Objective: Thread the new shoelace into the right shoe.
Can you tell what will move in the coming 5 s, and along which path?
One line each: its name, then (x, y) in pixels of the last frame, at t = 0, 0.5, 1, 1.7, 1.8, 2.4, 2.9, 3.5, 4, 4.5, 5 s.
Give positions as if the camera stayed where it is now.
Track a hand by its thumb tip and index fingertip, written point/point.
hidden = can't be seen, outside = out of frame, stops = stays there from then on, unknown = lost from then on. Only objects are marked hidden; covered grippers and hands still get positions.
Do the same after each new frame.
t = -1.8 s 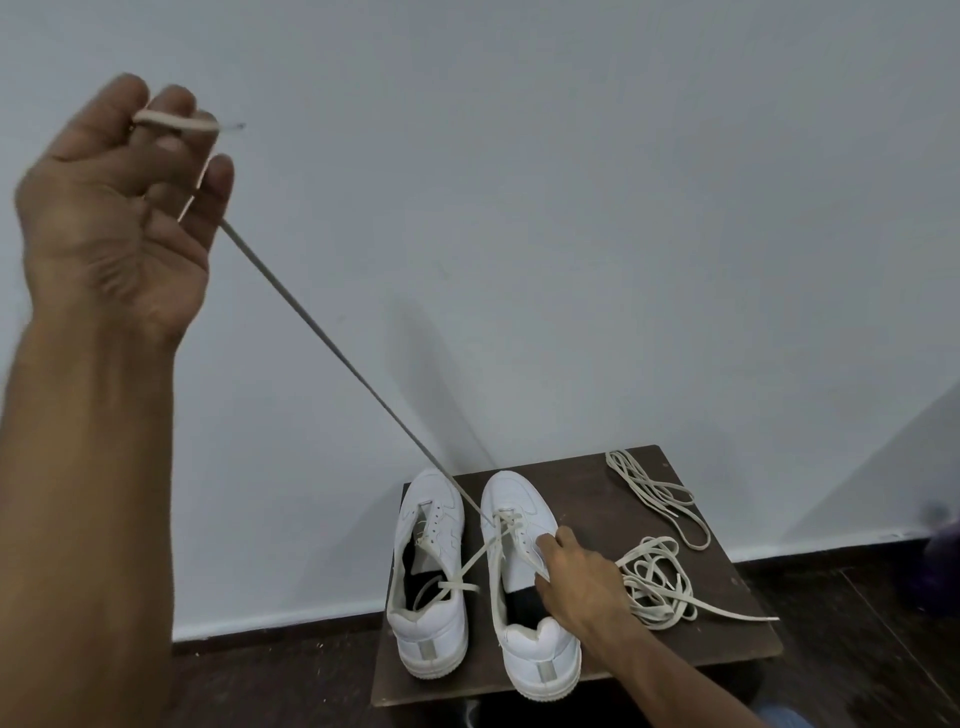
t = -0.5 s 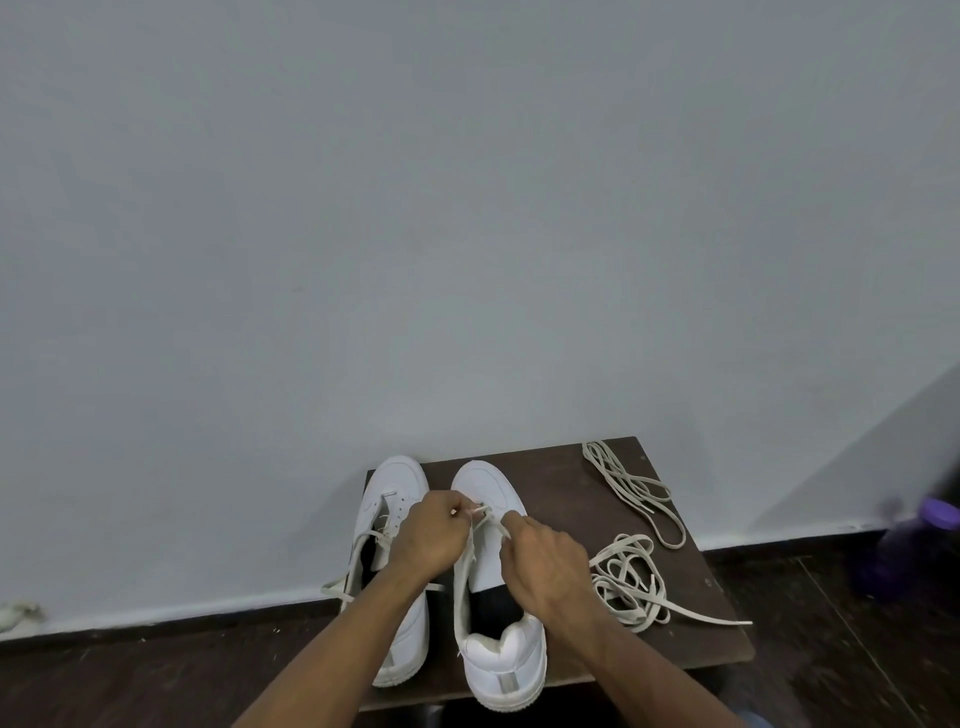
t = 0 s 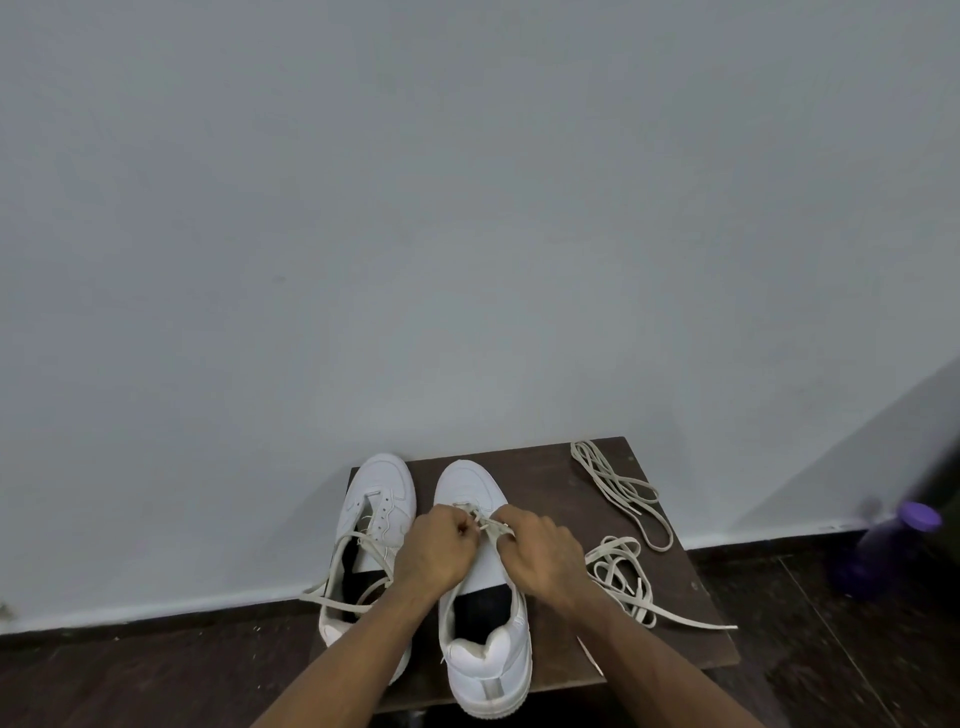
cream shoelace: (480, 521) (485, 527) (482, 524) (477, 518) (476, 518) (445, 533) (444, 529) (447, 523) (420, 544) (419, 548) (451, 523)
left hand: (475, 524)/(477, 550) (475, 520)/(475, 530) (473, 550)/(466, 535) (427, 546)/(435, 560) (425, 550)/(437, 560) (423, 554)/(430, 560) (425, 557)/(438, 564) (415, 520)/(425, 529) (286, 303)/(261, 289) (283, 356)/(286, 327) (437, 533)/(407, 565)
right hand: (506, 534)/(492, 524) (491, 531)/(485, 534) (518, 497)/(507, 502) outside/(674, 5) outside (448, 547)/(444, 552) (448, 539)/(447, 542) (449, 580)/(447, 578) (432, 661)/(430, 620) (435, 612)/(435, 604) (469, 568)/(464, 534)

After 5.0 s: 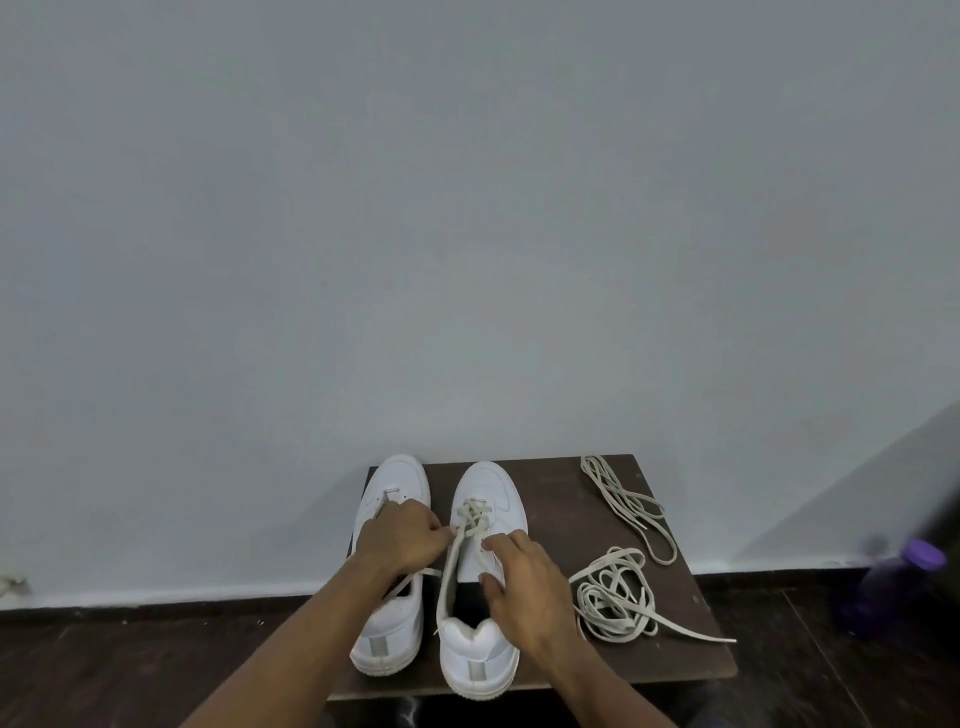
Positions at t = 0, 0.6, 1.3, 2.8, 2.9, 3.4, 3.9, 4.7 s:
cream shoelace: (468, 519) (457, 520) (456, 525) (491, 521) (491, 520) (484, 513) (488, 526) (463, 530)
left hand: (455, 528)/(426, 555) (376, 342)/(387, 366) (346, 265)/(347, 290) (486, 523)/(481, 524) (488, 525)/(481, 522) (482, 538)/(487, 526) (452, 567)/(436, 577) (438, 545)/(448, 551)
right hand: (483, 563)/(480, 531) (489, 562)/(483, 536) (490, 546)/(491, 539) (507, 554)/(498, 550) (502, 550)/(496, 553) (510, 529)/(502, 534) (597, 290)/(597, 302) (472, 545)/(457, 546)

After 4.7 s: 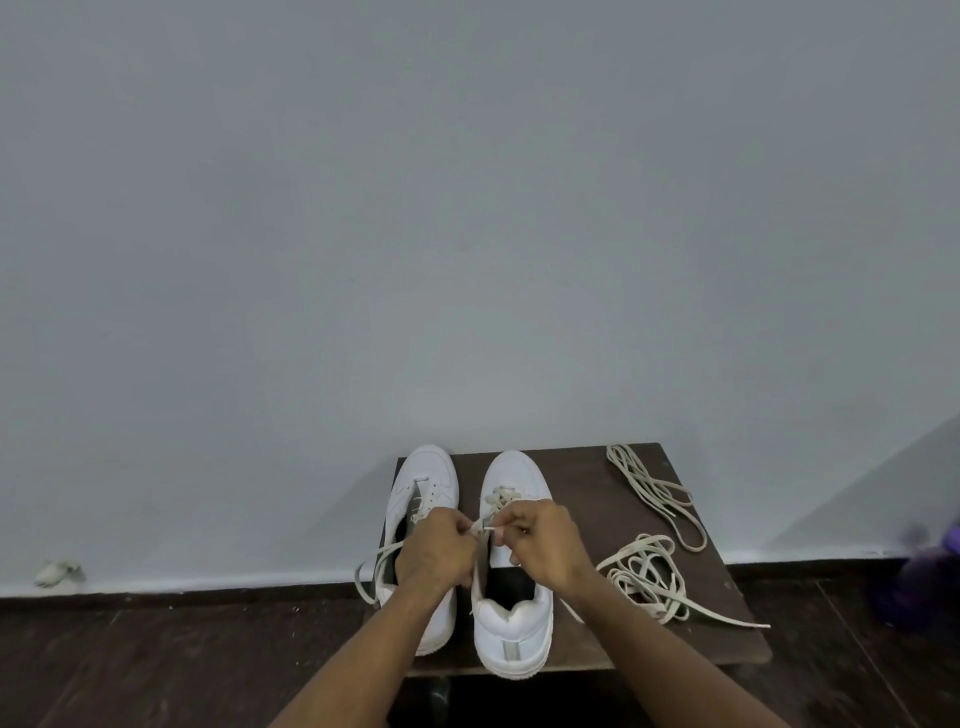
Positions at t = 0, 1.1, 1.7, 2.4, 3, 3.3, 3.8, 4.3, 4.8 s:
left hand: (469, 531)/(479, 537) (460, 525)/(475, 534) (351, 370)/(343, 354) (471, 510)/(473, 505) (436, 368)/(451, 380) (400, 259)/(429, 234) (472, 423)/(466, 453) (511, 534)/(505, 564) (518, 528)/(519, 542)
right hand: (502, 530)/(488, 532) (492, 550)/(485, 534) (480, 624)/(479, 588) (515, 559)/(507, 527) (518, 561)/(512, 535) (523, 563)/(518, 538) (523, 533)/(524, 531) (529, 538)/(531, 548) (528, 539)/(526, 548)

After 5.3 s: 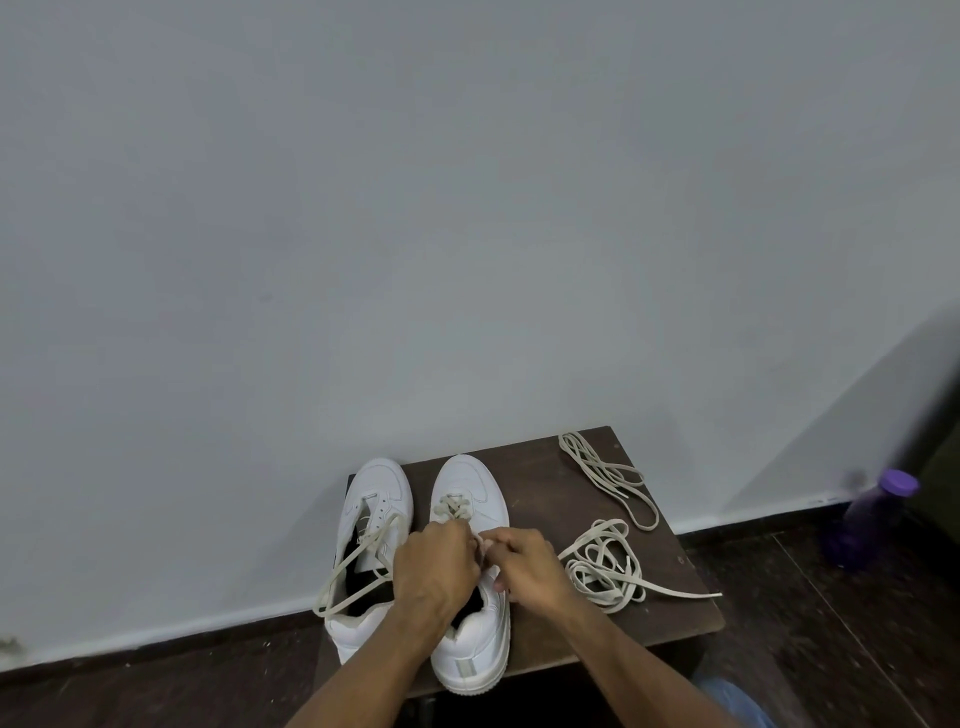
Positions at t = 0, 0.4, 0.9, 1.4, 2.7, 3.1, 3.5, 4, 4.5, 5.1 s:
white sneaker: (474, 579) (468, 581) (471, 580) (456, 597) (456, 597) (456, 597) (456, 597) (456, 570) stops
cream shoelace: (456, 512) (459, 514) (463, 514) (456, 525) (428, 527) (412, 528) (449, 533) stops
left hand: (470, 529)/(466, 533) (454, 544)/(469, 556) (458, 536)/(460, 527) (407, 567)/(418, 553) (390, 455)/(418, 476) (397, 465)/(413, 464) (432, 573)/(439, 595) (425, 607)/(444, 576) (429, 609)/(420, 562) (438, 600)/(440, 591)
right hand: (484, 542)/(472, 557) (479, 532)/(474, 544) (502, 505)/(494, 517) (571, 221)/(561, 225) (419, 431)/(401, 440) (408, 567)/(422, 583) (449, 524)/(459, 546) (470, 586)/(466, 586) (437, 651)/(439, 616) (453, 623)/(454, 619)

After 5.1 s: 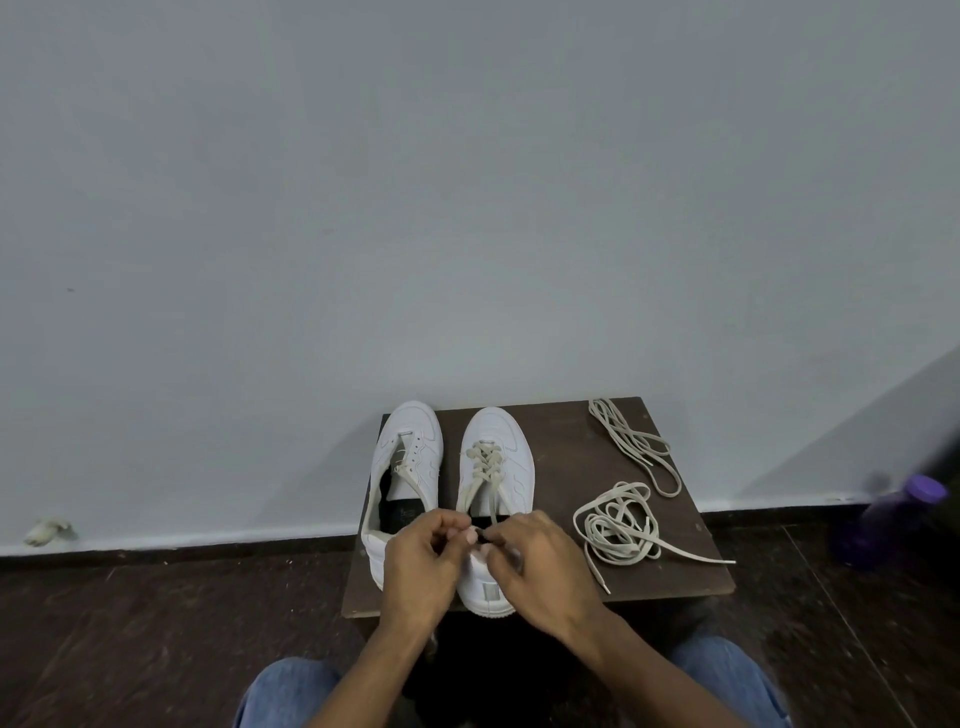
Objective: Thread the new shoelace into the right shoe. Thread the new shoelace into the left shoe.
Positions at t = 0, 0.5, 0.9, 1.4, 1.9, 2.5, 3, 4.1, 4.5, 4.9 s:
white sneaker: (495, 503) (494, 502) (494, 502) (494, 501) (523, 465) (522, 472) (526, 462) (525, 467) (519, 477) (519, 477)
white sneaker: (402, 492) (402, 492) (402, 492) (402, 492) (400, 488) (417, 503) stops
cream shoelace: (485, 474) (485, 482) (483, 482) (478, 481) (492, 497) stops
cream shoelace: (634, 443) (634, 443) (634, 443) (634, 443) (634, 443) (634, 443) (586, 440) (615, 426) (521, 445) (480, 473)
left hand: (469, 529)/(473, 520) (470, 538)/(491, 530) (469, 544)/(476, 526) (468, 552)/(475, 543) (417, 575)/(419, 532) (433, 580)/(440, 544) (525, 515)/(529, 482) (544, 556)/(554, 504) (511, 451)/(511, 424) (430, 525)/(439, 518)
right hand: (483, 549)/(483, 547) (519, 533)/(514, 515) (499, 525)/(476, 511) (483, 585)/(478, 563) (515, 512)/(515, 490) (593, 529)/(599, 541) (581, 420)/(587, 435) (614, 411)/(614, 412) (519, 431)/(514, 434) (563, 398)/(567, 402)

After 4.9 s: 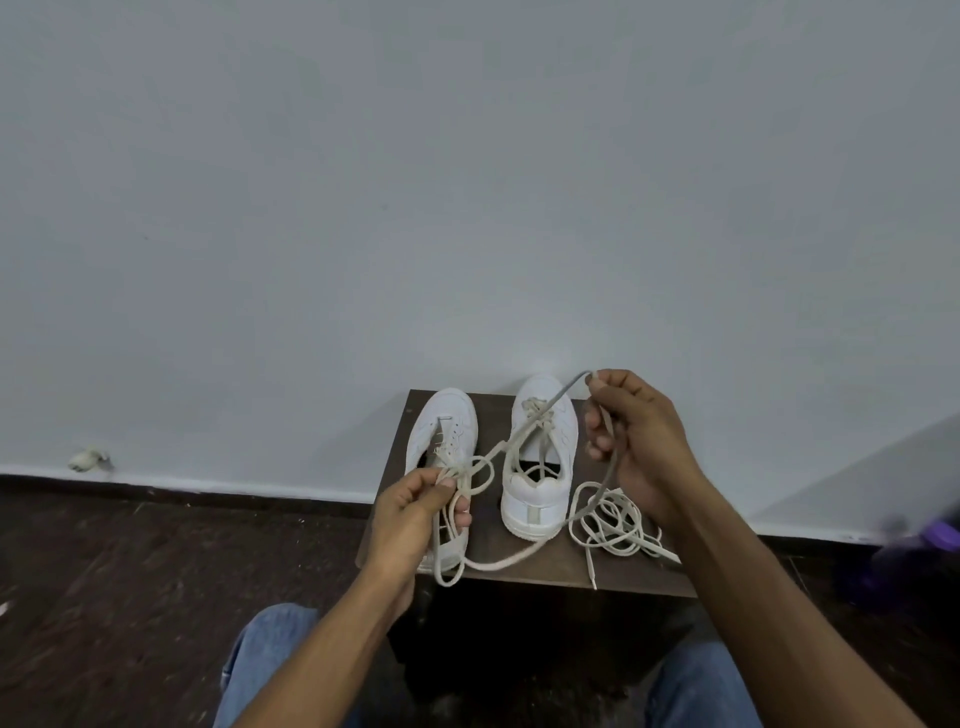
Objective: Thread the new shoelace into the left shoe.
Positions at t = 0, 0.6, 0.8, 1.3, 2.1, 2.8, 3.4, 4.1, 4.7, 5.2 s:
cream shoelace: (502, 447) (514, 435) (504, 439) (498, 406) (485, 416) (479, 468) (484, 421) (479, 458) (485, 467) (486, 469)
left hand: (451, 488)/(459, 483) (449, 478)/(468, 485) (440, 473)/(456, 475) (420, 460)/(431, 457) (467, 310)/(488, 336) (480, 435)/(469, 450) (421, 414)/(428, 420) (469, 444)/(462, 453) (447, 429)/(453, 428) (448, 431)/(454, 424)
right hand: (591, 383)/(595, 388) (592, 372)/(587, 358) (522, 446)/(517, 425) (545, 325)/(539, 317) (500, 397)/(501, 380) (473, 424)/(462, 406) (539, 411)/(538, 428) (473, 449)/(460, 452) (473, 407)/(466, 417) (471, 417)/(468, 426)

